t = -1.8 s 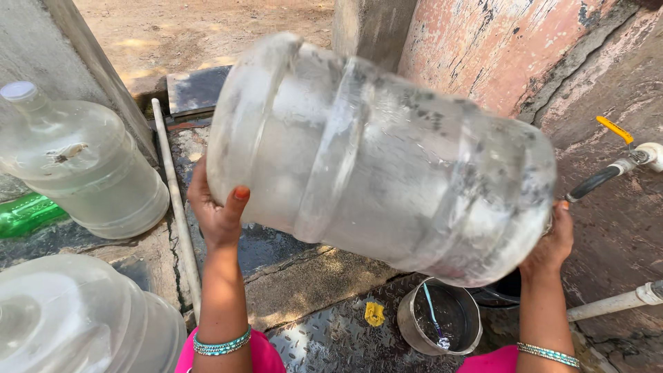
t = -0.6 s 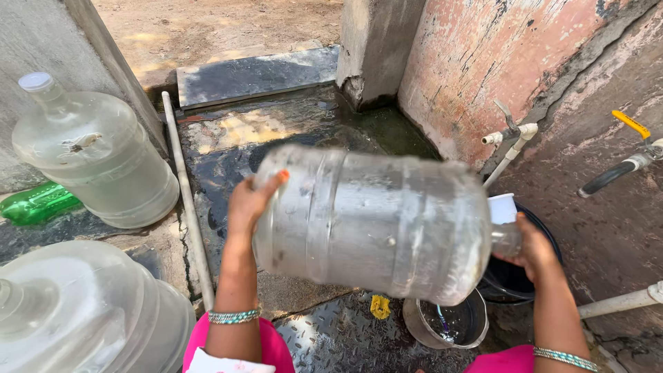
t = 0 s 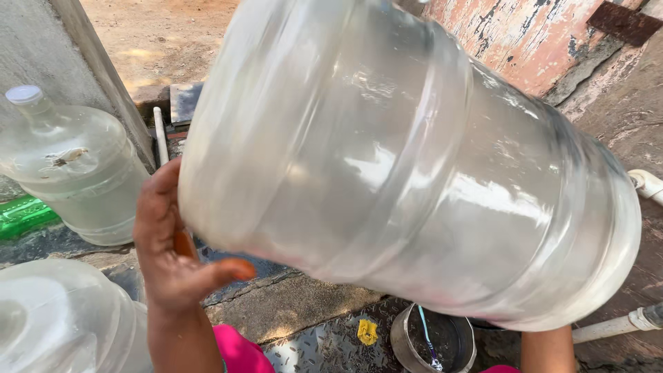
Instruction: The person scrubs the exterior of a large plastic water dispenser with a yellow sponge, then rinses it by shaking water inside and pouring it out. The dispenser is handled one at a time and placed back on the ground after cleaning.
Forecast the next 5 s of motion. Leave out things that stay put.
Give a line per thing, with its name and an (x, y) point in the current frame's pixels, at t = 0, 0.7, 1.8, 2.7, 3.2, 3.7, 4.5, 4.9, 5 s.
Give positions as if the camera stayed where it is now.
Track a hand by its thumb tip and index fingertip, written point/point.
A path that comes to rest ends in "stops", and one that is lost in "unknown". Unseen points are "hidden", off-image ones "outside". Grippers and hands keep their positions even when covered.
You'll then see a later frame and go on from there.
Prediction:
large clear plastic water jug with blue and white tap: (406, 166) (365, 234) (372, 190) (362, 268) (372, 199) (362, 234) (352, 263) (393, 171) (383, 171)
left hand: (241, 260)/(193, 160) (274, 202)/(256, 197) (210, 223)/(214, 181) (271, 215)/(255, 222) (251, 211)/(237, 169) (268, 206)/(250, 198) (279, 210)/(249, 216) (213, 195)/(218, 159) (216, 202)/(215, 158)
right hand: (581, 230)/(544, 211) (514, 234)/(496, 245) (539, 231)/(509, 222) (500, 239)/(484, 256) (534, 228)/(516, 223) (503, 233)/(488, 239) (483, 247)/(473, 266) (565, 234)/(551, 233) (559, 229)/(543, 230)

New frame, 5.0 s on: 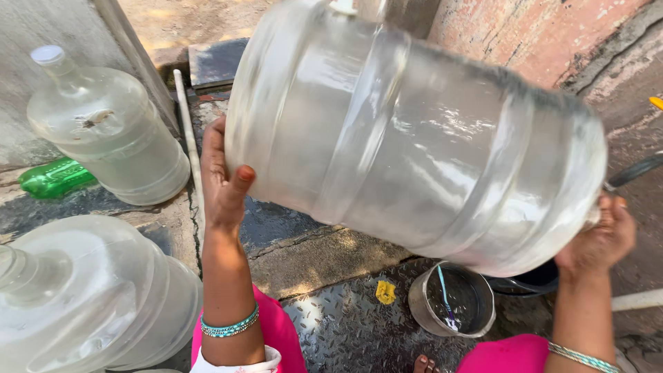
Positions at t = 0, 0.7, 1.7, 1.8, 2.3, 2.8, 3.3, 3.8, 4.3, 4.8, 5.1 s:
large clear plastic water jug with blue and white tap: (414, 139) (387, 193) (420, 145) (425, 130) (379, 204) (445, 130) (387, 197) (431, 131) (390, 189) (433, 151) (431, 147)
left hand: (243, 166)/(240, 122) (286, 167)/(269, 159) (253, 163)/(255, 136) (247, 200)/(223, 131) (291, 159)/(271, 168) (223, 209)/(235, 127) (305, 166)/(279, 169) (202, 195)/(227, 135) (298, 160)/(273, 152) (250, 159)/(255, 144) (270, 213)/(241, 135)
right hand: (609, 207)/(589, 207) (545, 197)/(530, 206) (597, 203)/(575, 192) (604, 201)/(578, 186) (525, 210)/(510, 217) (633, 202)/(592, 188) (531, 212)/(520, 217) (631, 210)/(595, 203) (546, 205)/(527, 212) (628, 209)/(609, 200) (617, 188)/(594, 176)

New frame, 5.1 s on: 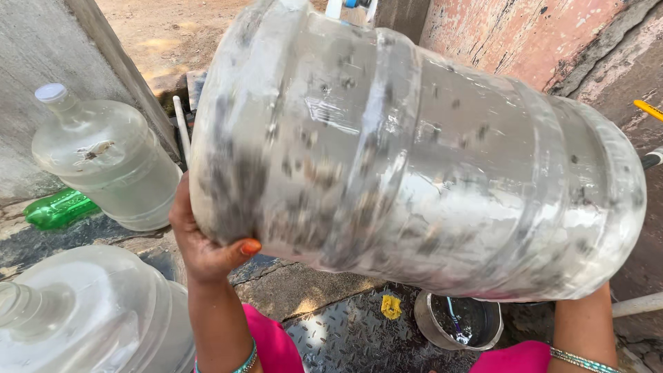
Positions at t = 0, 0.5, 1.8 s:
large clear plastic water jug with blue and white tap: (412, 160) (383, 245) (427, 143)
left hand: (252, 237)/(222, 162) (301, 195)/(272, 202) (287, 213)/(227, 140)
right hand: (600, 187)/(577, 176) (526, 214)/(513, 230) (605, 204)/(582, 190)

